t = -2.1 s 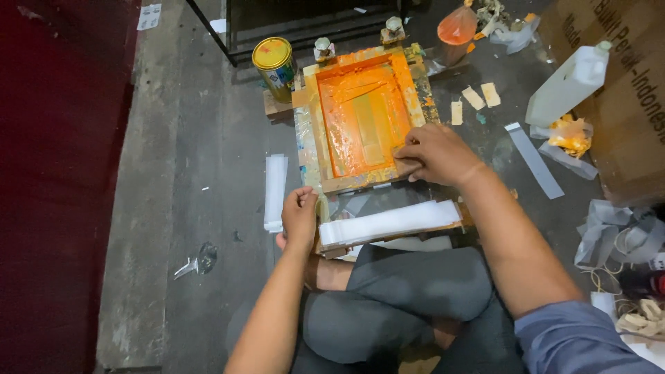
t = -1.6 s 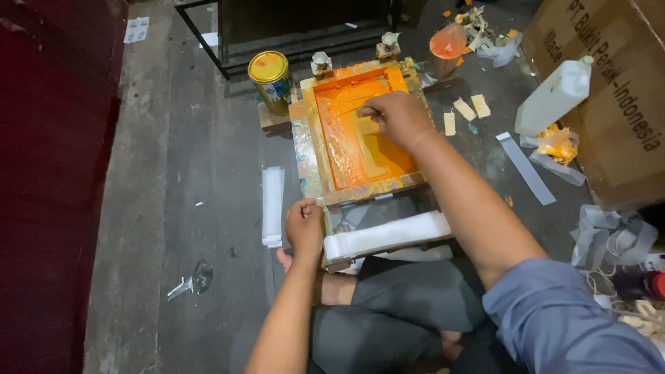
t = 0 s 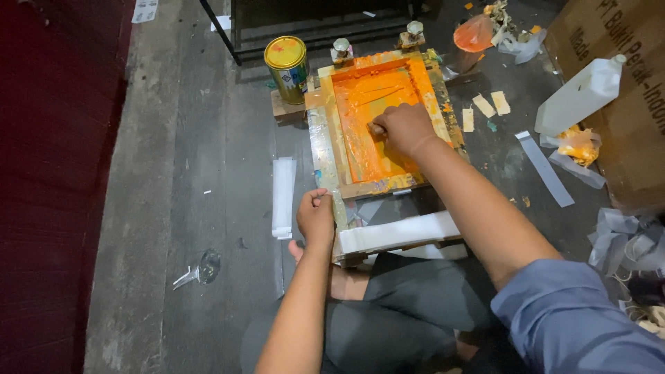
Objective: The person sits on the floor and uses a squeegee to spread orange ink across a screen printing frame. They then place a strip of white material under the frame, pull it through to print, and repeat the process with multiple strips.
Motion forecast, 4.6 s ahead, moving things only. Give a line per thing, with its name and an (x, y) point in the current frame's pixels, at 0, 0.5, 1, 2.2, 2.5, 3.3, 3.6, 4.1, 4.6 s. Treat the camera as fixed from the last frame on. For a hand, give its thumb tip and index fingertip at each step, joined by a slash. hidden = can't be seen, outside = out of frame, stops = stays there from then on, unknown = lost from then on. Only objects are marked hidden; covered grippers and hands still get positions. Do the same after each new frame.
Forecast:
wooden squeegee: (387, 129) (396, 152) (385, 126) (392, 146) (397, 161) (399, 167) (407, 172) (446, 159) (443, 161)
left hand: (328, 198)/(327, 195) (329, 197)/(327, 195) (328, 197)/(327, 195) (328, 198)/(326, 194) (330, 198)/(328, 194) (328, 197)/(327, 194) (330, 199)/(330, 195) (335, 197)/(334, 194) (341, 194)/(338, 190)
right hand: (386, 137)/(381, 133) (394, 156)/(390, 153) (388, 143)/(380, 129) (390, 154)/(387, 148) (399, 161)/(393, 163) (397, 170)/(391, 171) (403, 175)/(398, 175) (452, 164)/(438, 154) (451, 187)/(435, 161)

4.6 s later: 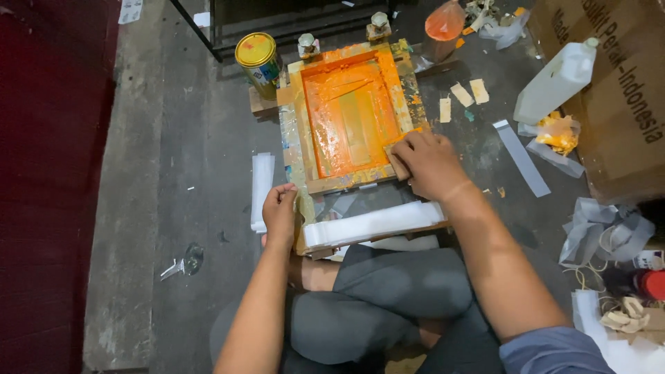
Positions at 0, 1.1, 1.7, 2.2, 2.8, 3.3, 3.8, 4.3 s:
wooden squeegee: (405, 155) (408, 138) (410, 99) (411, 85) (420, 87) (430, 85) (431, 88) (424, 102)
wooden screen printing frame with orange ink: (349, 116) (351, 109) (347, 91) (343, 84) (345, 85) (350, 85) (352, 86) (355, 94)
translucent white strip: hidden (368, 173) (368, 173) (368, 173) (368, 173) (386, 147) (385, 151) (405, 217)
left hand: (296, 191)/(295, 187) (294, 191)/(294, 187) (297, 192)/(296, 189) (294, 192)/(299, 189) (337, 200)/(327, 188) (371, 190)/(366, 165) (359, 195)/(363, 186) (315, 215)/(330, 206)
right hand: (414, 181)/(397, 155) (410, 163)/(402, 147) (403, 130)/(399, 105) (409, 109)/(404, 83) (408, 114)/(405, 86) (409, 116)/(406, 88) (410, 115)/(406, 89) (409, 132)/(406, 107)

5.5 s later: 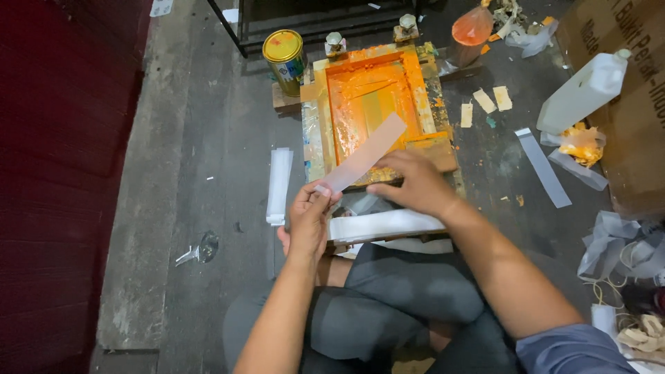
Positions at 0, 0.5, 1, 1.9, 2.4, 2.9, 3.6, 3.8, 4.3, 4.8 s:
translucent white strip: (363, 155) (375, 158) (385, 151) (376, 155) (376, 154) (374, 160) (382, 160) (383, 160) (384, 156) (380, 153)
left hand: (328, 190)/(324, 182) (345, 196)/(340, 187) (345, 198)/(341, 189) (332, 193)/(327, 185) (328, 192)/(324, 186) (326, 194)/(325, 191) (340, 193)/(332, 184) stops
right hand: (372, 191)/(375, 169) (352, 186)/(359, 191) (372, 160)/(374, 167) (421, 131)/(423, 125) (422, 131)/(422, 124) (421, 133)/(421, 124) (420, 131)/(431, 113) (420, 130)/(429, 115) (410, 134)/(413, 129) (368, 172)/(372, 165)

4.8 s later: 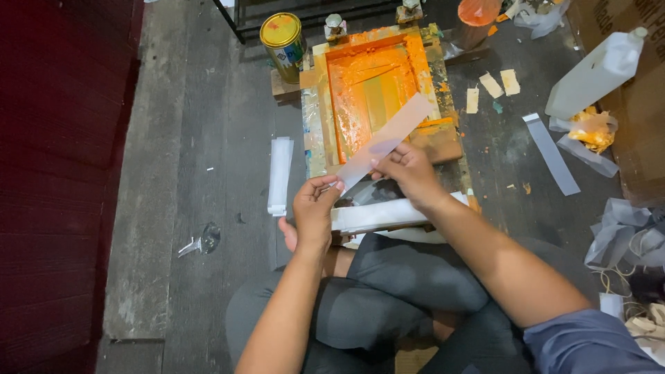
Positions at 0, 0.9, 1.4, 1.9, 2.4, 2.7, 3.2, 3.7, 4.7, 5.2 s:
translucent white strip: (382, 142) (387, 143) (381, 144) (298, 162) (274, 178) (275, 175) (283, 180) (283, 186) hidden hidden
left hand: (342, 184)/(335, 176) (345, 185)/(338, 177) (339, 186)/(333, 175) (271, 203)/(270, 188) (268, 204)/(267, 193) (274, 209)/(271, 196) (276, 212)/(275, 197) (273, 202)/(269, 196) (389, 260)/(378, 209) (373, 239)/(377, 205)
right hand: (370, 162)/(374, 155) (409, 133)/(413, 128) (420, 119)/(421, 114) (326, 128)/(326, 119) (275, 148)/(273, 143) (273, 146)/(270, 144) (274, 158)/(284, 151) (250, 168)/(257, 143) (435, 214)/(422, 198) (436, 220)/(414, 195)

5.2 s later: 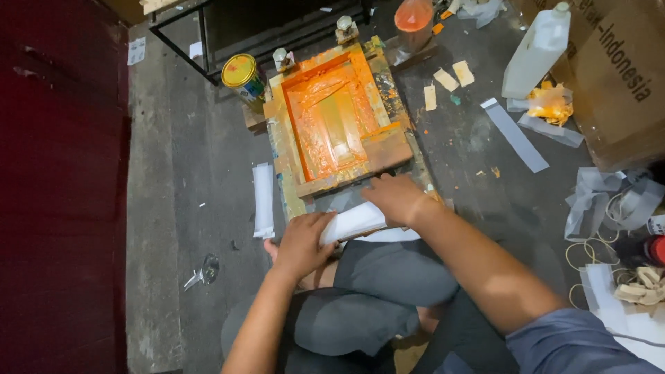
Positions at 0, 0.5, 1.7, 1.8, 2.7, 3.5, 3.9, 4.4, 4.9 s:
translucent white strip: hidden hidden hidden hidden (350, 222) (342, 181) (335, 170) (325, 163) (337, 167)
left hand: (336, 246)/(335, 215) (332, 242)/(333, 212) (337, 239)/(333, 218) (338, 239)/(333, 218) (331, 229)/(326, 230) (310, 214)/(311, 207) (316, 220)/(314, 216) (320, 214)/(317, 214) (327, 218)/(325, 217)
right hand: (393, 219)/(371, 200) (391, 218)/(371, 205) (377, 227)/(372, 210) (376, 227)/(374, 210) (378, 228)/(373, 209) (372, 167)/(367, 153) (357, 157)/(357, 144) (327, 208)/(328, 199) (340, 182)/(343, 169)

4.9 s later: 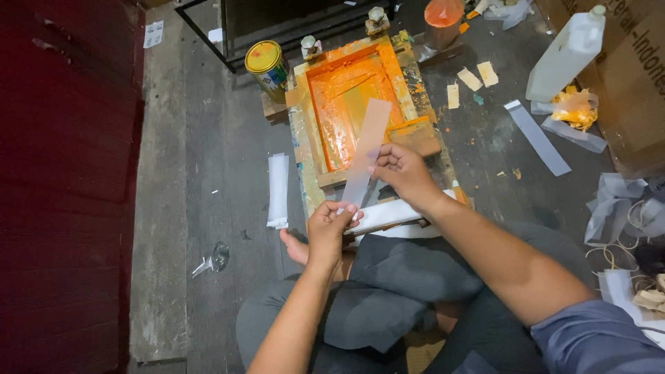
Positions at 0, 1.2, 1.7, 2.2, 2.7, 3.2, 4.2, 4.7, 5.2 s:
translucent white strip: (366, 156) (382, 159) (394, 173) (383, 164) (383, 165) (379, 160) (363, 156) (373, 157) (375, 161)
left hand: (352, 207)/(349, 206) (345, 203)/(355, 211) (362, 217)/(359, 212) (356, 210)/(353, 197) (357, 209)/(353, 195) (354, 207)/(349, 193) (349, 207)/(343, 191) (352, 208)/(347, 193) (354, 209)/(351, 195)
right hand: (369, 170)/(372, 158) (420, 120)/(414, 119) (418, 122)/(406, 118) (415, 121)/(409, 120) (413, 123)/(409, 122) (386, 146)/(383, 147) (354, 193)/(353, 180) (381, 155)/(384, 145) (404, 131)/(408, 124)

